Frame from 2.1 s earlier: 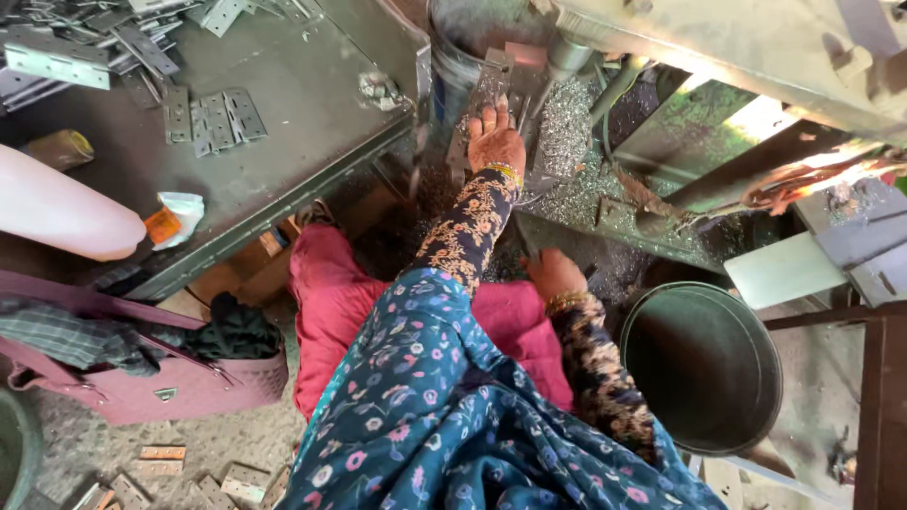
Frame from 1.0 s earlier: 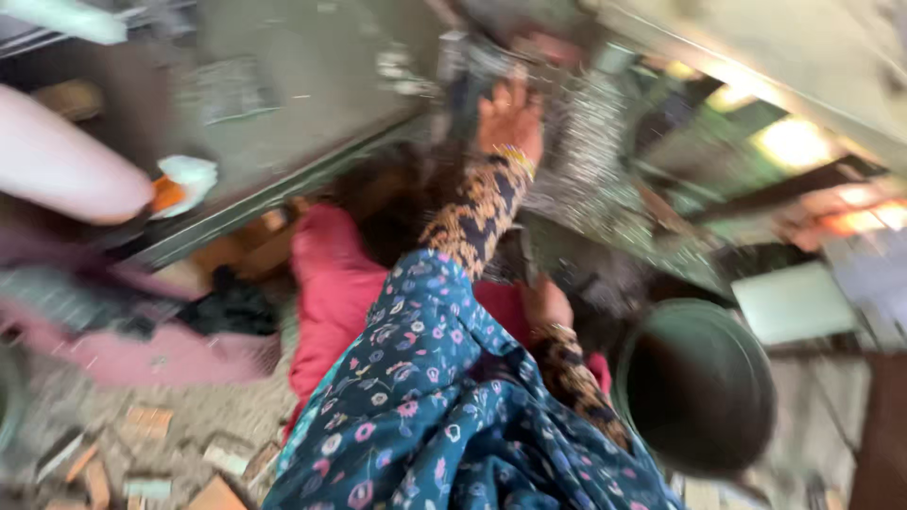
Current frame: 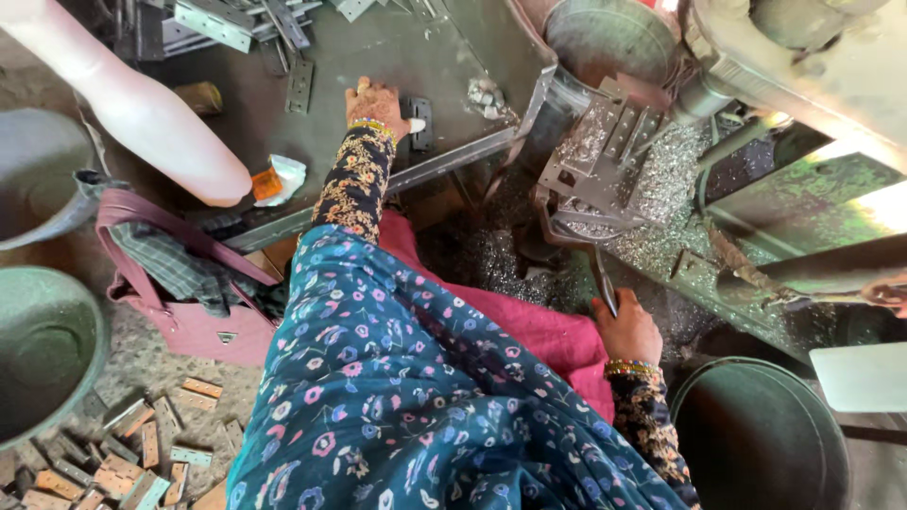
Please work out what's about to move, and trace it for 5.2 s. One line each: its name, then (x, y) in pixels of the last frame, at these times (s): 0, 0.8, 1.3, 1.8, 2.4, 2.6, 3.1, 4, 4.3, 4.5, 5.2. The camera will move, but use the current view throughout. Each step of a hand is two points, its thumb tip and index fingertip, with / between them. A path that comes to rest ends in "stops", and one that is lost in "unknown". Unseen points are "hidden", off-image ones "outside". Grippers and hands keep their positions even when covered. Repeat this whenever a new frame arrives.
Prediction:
bent metal lever handle: (604, 280) (588, 276) (577, 303) (581, 302) (594, 279) (580, 301) (592, 277) (586, 289) (583, 299) (597, 278) (587, 291)
steel hinge: (383, 99) (620, 142) (613, 135) (615, 133) (621, 123) (623, 117) (617, 170) (599, 144) (604, 135) (609, 109) hidden
left hand: (423, 126)/(392, 93) (591, 212)/(602, 196) (602, 189)/(592, 172) (599, 175)/(600, 146) (611, 157)/(609, 144) (622, 151)/(620, 134) (603, 194)/(613, 176) (598, 173)/(597, 149) (605, 182)/(599, 182) (609, 162)/(607, 154) (604, 154)/(603, 142)
right hand: (596, 300)/(616, 297) (586, 300)/(601, 294) (570, 308)/(587, 313) (574, 308)/(591, 311) (576, 309)/(591, 306) (570, 308)/(588, 313) (579, 289)/(599, 293) (576, 304)/(592, 296) (574, 300)/(591, 302) (583, 302)/(599, 312) (573, 316)/(583, 320)

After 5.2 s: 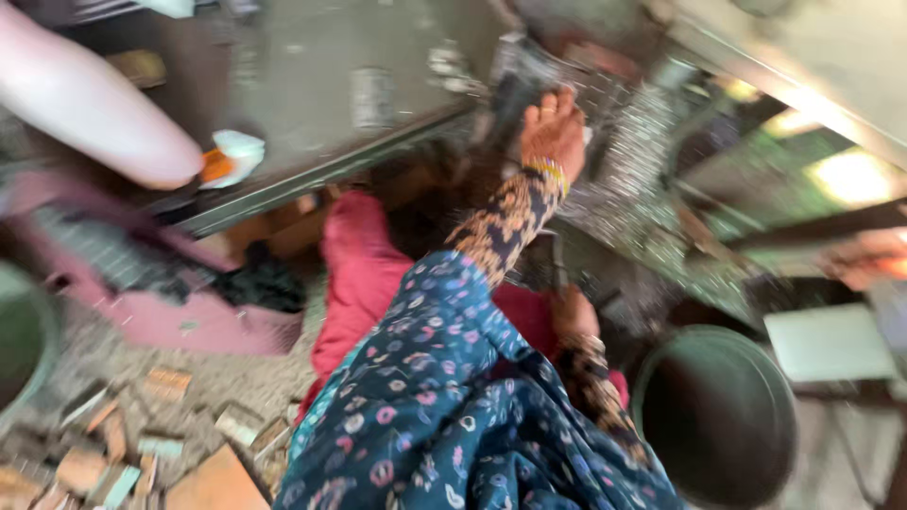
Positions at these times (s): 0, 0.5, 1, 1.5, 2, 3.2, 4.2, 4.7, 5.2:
steel hinge: (373, 96) (361, 115) (594, 113) (602, 96) (590, 93) (600, 93) (614, 138) (572, 121) (573, 113)
left hand: (574, 126)/(572, 113) (359, 82)/(315, 61) (578, 191)/(580, 169) (575, 161)/(567, 150) (578, 136)/(578, 111) (594, 123)/(589, 111) (606, 155)/(613, 138) (577, 165)/(570, 155) (574, 167)/(570, 153)
right hand: (545, 292)/(555, 295) (562, 281)/(577, 283) (553, 276)/(569, 280) (546, 280)/(563, 284) (546, 282)/(561, 283) (545, 283)/(562, 282) (553, 273)/(571, 269) (560, 275)/(580, 277) (545, 273)/(559, 274)

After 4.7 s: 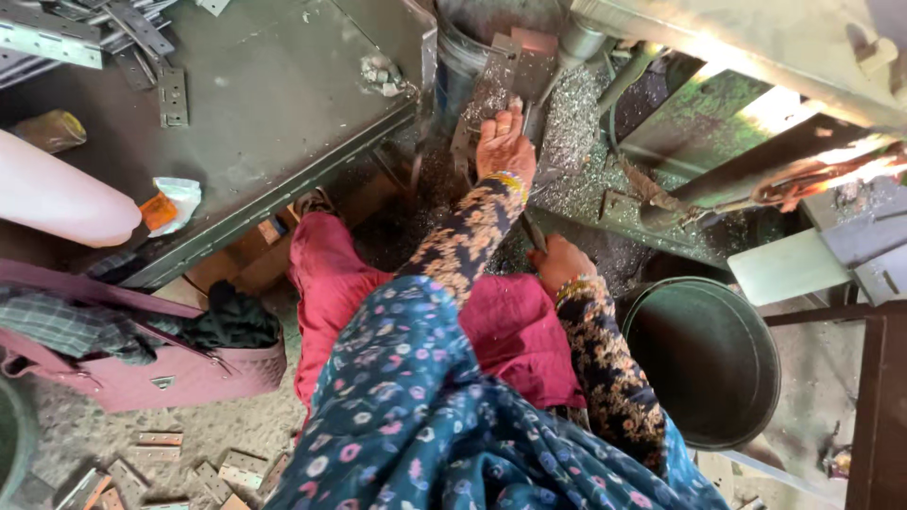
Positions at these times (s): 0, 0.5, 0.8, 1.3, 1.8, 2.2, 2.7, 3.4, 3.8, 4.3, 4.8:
bent metal lever handle: (534, 234) (525, 240) (528, 242) (528, 240) (525, 263) (550, 237) (542, 239) (529, 237) (521, 255) (527, 254) (535, 236)
steel hinge: (507, 105) (507, 97) (509, 87) (508, 74) (506, 60) hidden hidden hidden hidden hidden hidden
steel hinge: (173, 96) (173, 96) (173, 96) (173, 96) (173, 96) (173, 96) (249, 119) (526, 86) (514, 85) (522, 73) (519, 67)
left hand: (522, 147)/(514, 139) (520, 150)/(514, 137) (517, 139)/(513, 135) (520, 118)/(515, 116) (530, 105)/(522, 91) (325, 86)/(313, 77) (243, 119)/(235, 118) (521, 159)/(509, 146) (510, 144)/(505, 137) (520, 118)/(516, 101) (523, 124)/(519, 116)
right hand: (528, 256)/(548, 255) (514, 258)/(528, 257) (521, 258)/(539, 259) (519, 264)/(537, 260) (518, 261)/(536, 262) (545, 260)/(562, 259) (537, 261)/(556, 259) (524, 257)/(543, 244) (513, 268)/(532, 259) (519, 266)/(535, 262) (529, 268)/(544, 262)

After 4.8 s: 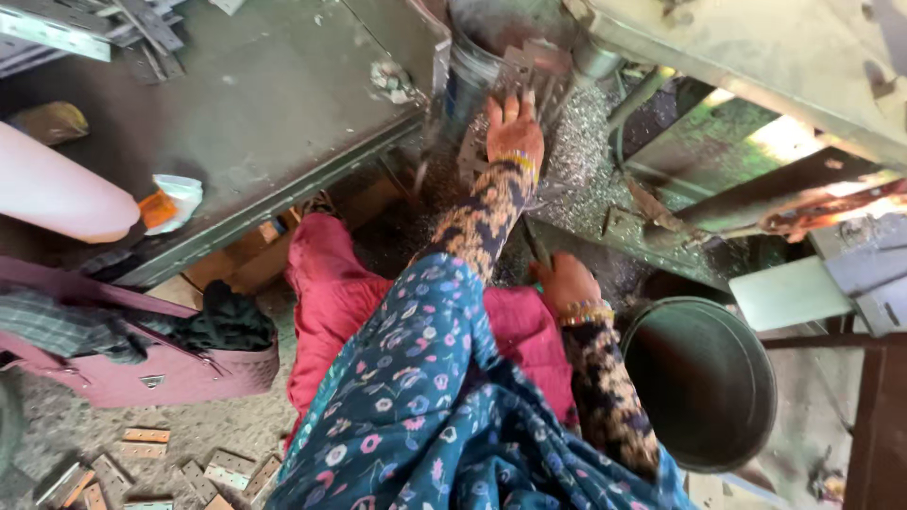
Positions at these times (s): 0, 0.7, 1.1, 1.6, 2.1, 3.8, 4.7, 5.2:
bent metal lever handle: (537, 248) (529, 247) (533, 250) (524, 268) (531, 251) (598, 300) (533, 260) (531, 252)
steel hinge: (530, 79) (515, 168) (519, 132) (509, 115) (517, 80) hidden hidden hidden
steel hinge: hidden hidden hidden hidden hidden hidden (265, 102) (532, 114)
left hand: (531, 136)/(526, 127) (507, 183)/(522, 166) (525, 166)/(517, 140) (520, 152)/(516, 143) (527, 128)/(523, 106) outside (278, 99)/(262, 90) (524, 187)/(526, 166)
right hand: (529, 280)/(545, 274) (517, 265)/(540, 258) (524, 264)/(544, 260) (515, 273)/(532, 274) (526, 278)/(544, 283) (616, 296)/(625, 288) (522, 275)/(547, 258) (530, 277)/(544, 262)

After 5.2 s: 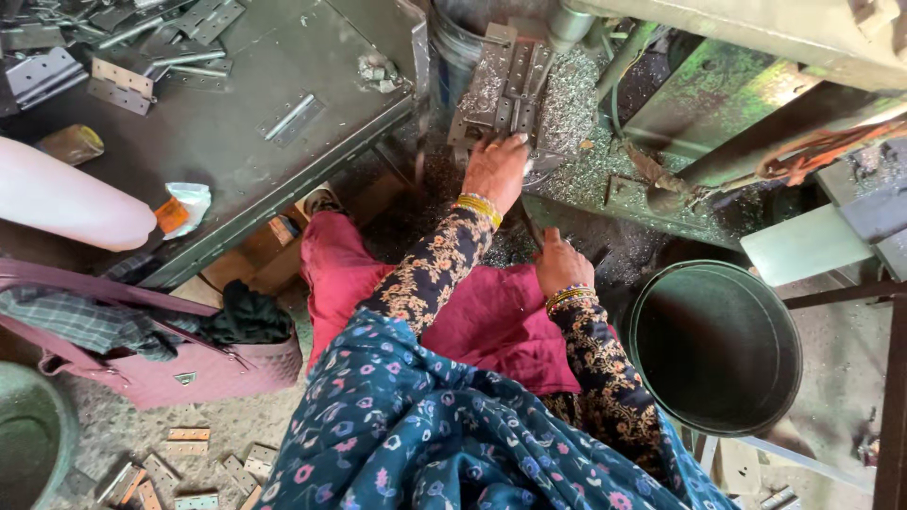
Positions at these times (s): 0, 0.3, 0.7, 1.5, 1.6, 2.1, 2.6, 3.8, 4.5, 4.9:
bent metal lever handle: (534, 229) (536, 226) (533, 230) (535, 232) (535, 228) (531, 254) (534, 219) (539, 229) (541, 228) (541, 242)
steel hinge: (522, 91) (525, 75) (523, 69) (521, 56) (518, 52) (515, 49) (513, 151) (508, 75) (505, 56) (508, 66)
left hand: (521, 165)/(521, 144) (515, 137)/(511, 134) (517, 134)/(511, 126) (521, 117)/(517, 110) (521, 113)/(518, 105) (524, 93)/(520, 76) (507, 179)/(508, 151) (524, 122)/(519, 121) (521, 107)/(516, 108) (524, 101)/(519, 96)
right hand: (535, 255)/(549, 239) (531, 250)/(553, 233) (532, 251)/(551, 254) (530, 253)/(547, 255) (528, 260)/(544, 260) (527, 256)/(547, 259) (525, 231)/(547, 225) (533, 251)/(548, 255) (536, 258)/(553, 261) (531, 253)/(552, 255)

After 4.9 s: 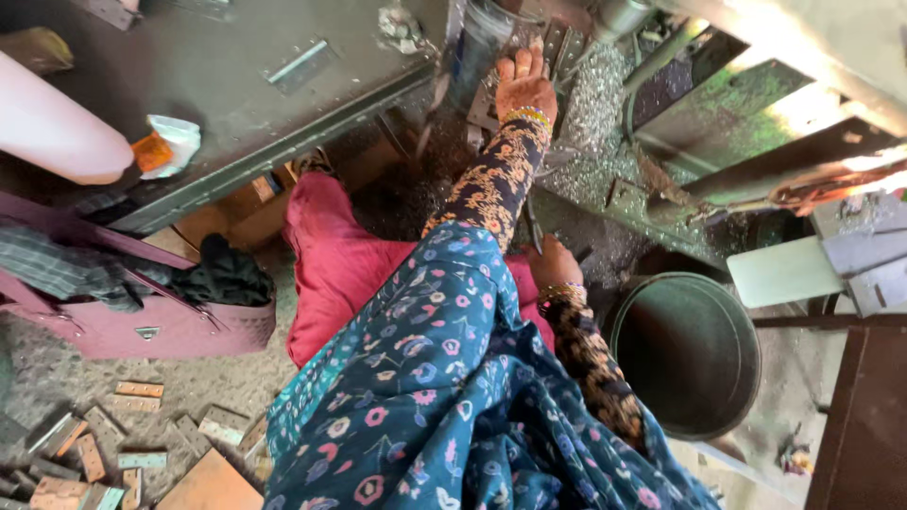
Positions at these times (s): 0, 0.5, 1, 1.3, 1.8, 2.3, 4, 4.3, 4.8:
bent metal lever handle: (534, 232) (530, 230) (544, 218) (536, 211) (537, 212) (529, 224) (511, 232) (513, 211) (527, 215)
steel hinge: (300, 65) (300, 65) (325, 66) (486, 80) (551, 50) (552, 53) (546, 34) (533, 33) (534, 30)
left hand: (544, 86)/(538, 79) (513, 74)/(513, 61) (328, 77)/(301, 50) (474, 76)/(472, 57) (533, 114)/(527, 110) (533, 126)/(525, 120) (521, 78)/(526, 64) (522, 88)/(522, 73) (537, 83)/(534, 64)
right hand: (523, 243)/(543, 247) (523, 245)/(534, 250) (534, 238)/(554, 240) (528, 231)/(547, 233) (526, 232)/(545, 234) (524, 238)/(540, 243) (505, 249)/(519, 254) (505, 241)/(521, 247) (515, 241)/(533, 244)

